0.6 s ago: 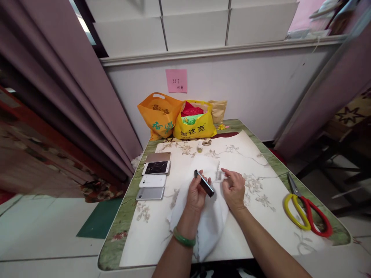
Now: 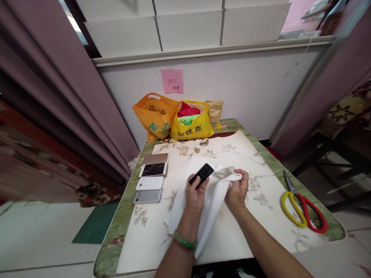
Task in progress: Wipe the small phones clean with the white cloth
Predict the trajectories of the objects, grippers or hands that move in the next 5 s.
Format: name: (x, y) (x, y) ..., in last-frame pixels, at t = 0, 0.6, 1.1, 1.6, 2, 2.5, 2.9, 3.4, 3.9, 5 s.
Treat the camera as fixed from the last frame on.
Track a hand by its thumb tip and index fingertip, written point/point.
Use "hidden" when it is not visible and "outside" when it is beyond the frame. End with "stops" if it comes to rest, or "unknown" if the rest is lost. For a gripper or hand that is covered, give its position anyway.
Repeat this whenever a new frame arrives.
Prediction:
small black and blue keypad phone: (201, 175) (206, 178) (207, 183) (208, 184) (209, 181) (200, 174) (206, 178) (207, 179) (209, 185) (211, 178)
left hand: (199, 177)/(195, 174) (203, 179)/(202, 174) (211, 181)/(208, 179) (208, 178)/(208, 182) (205, 178)/(205, 181) (196, 173)/(197, 174) (200, 175)/(200, 178) (201, 177)/(204, 177) (207, 178)/(209, 180) (208, 179)/(206, 177)
right hand: (235, 178)/(235, 172) (232, 173)/(225, 168) (217, 177)/(216, 176) (219, 176)/(218, 176) (230, 173)/(227, 178) (255, 182)/(254, 185) (249, 174)/(248, 177) (213, 177)/(217, 169) (212, 177)/(218, 175) (223, 170)/(220, 175)

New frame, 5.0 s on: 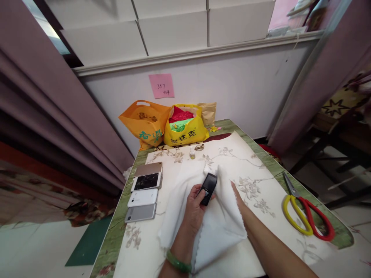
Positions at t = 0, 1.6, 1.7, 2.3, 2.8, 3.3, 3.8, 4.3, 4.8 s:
small black and blue keypad phone: (208, 189) (212, 197) (213, 194) (200, 183) (203, 196) (209, 209) (210, 187) (209, 185) (205, 199)
white cloth: (212, 218) hidden (212, 224) (209, 223) (208, 223) (208, 227) (211, 221) (211, 221) (208, 227)
left hand: (205, 191)/(202, 188) (210, 192)/(211, 195) (211, 192)/(209, 190) (198, 186)/(199, 185) (195, 186)/(200, 191) (207, 192)/(211, 193) (209, 194)/(206, 191) (204, 192)/(202, 189) (200, 188)/(203, 191)

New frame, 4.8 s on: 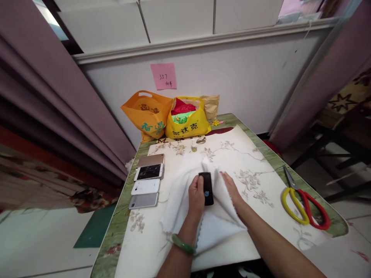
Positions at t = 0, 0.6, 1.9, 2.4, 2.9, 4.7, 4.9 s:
small black and blue keypad phone: (206, 188) (193, 180) (212, 181) (212, 184) (212, 185) (205, 182) (199, 186)
left hand: (201, 178)/(204, 181) (187, 177)/(193, 181) (214, 187)/(210, 187) (209, 179)/(208, 190) (212, 181)/(209, 191) (201, 178)/(199, 172) (192, 176)/(198, 172)
right hand: (219, 172)/(217, 177) (205, 194)/(216, 197) (224, 168)/(222, 177) (219, 171)/(219, 180) (216, 173)/(215, 176) (219, 173)/(219, 174) (214, 176)/(215, 173)

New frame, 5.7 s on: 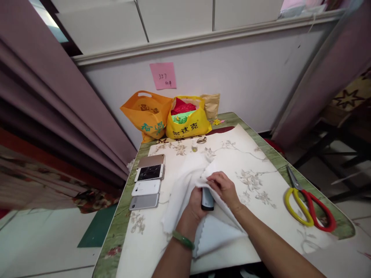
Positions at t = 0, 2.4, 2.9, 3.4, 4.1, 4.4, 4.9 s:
small black and blue keypad phone: (207, 197) (209, 197) (208, 192) (217, 191) (221, 181) (214, 177) (199, 170)
left hand: (207, 179)/(212, 178) (205, 178)/(213, 179) (204, 179)/(213, 183) (214, 182)/(211, 184) (223, 190)/(219, 195) (218, 185)/(215, 189) (202, 179)/(203, 179)
right hand: (210, 182)/(207, 180) (215, 179)/(215, 181) (227, 170)/(223, 175) (223, 175)/(221, 175) (226, 170)/(227, 174) (220, 173)/(221, 180) (219, 175)/(219, 180)

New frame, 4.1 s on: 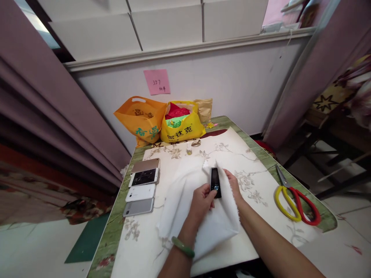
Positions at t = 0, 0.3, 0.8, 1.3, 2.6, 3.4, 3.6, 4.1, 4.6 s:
small black and blue keypad phone: (215, 183) (208, 179) (194, 173) (206, 182) (207, 185) (195, 181) (199, 183) (207, 193) (207, 186)
left hand: (218, 191)/(214, 197) (212, 186)/(210, 190) (197, 181)/(198, 182) (201, 181)/(203, 185) (205, 186)/(208, 188) (189, 180)/(191, 188) (192, 181)/(195, 187) (210, 187)/(207, 189) (211, 189)/(206, 189)
right hand: (220, 172)/(221, 176) (214, 175)/(216, 182) (213, 176)/(213, 182) (219, 173)/(216, 178) unknown

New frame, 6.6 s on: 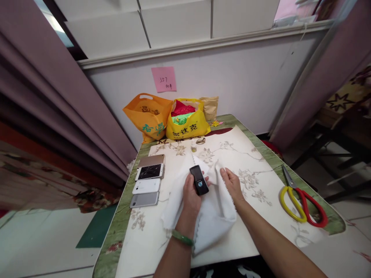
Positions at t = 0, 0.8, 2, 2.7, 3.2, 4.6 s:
small black and blue keypad phone: (199, 180) (205, 184) (204, 186) (205, 175) (206, 186) (198, 178)
left hand: (194, 175)/(195, 172) (198, 176)/(208, 176) (201, 179)/(203, 177) (195, 175)/(204, 174) (203, 176)/(210, 176) (192, 176)/(194, 176)
right hand: (221, 171)/(220, 179) (215, 177)/(213, 170) (216, 178)/(213, 174) (207, 189)/(202, 185) (218, 175)/(216, 171) (230, 167)/(224, 173)

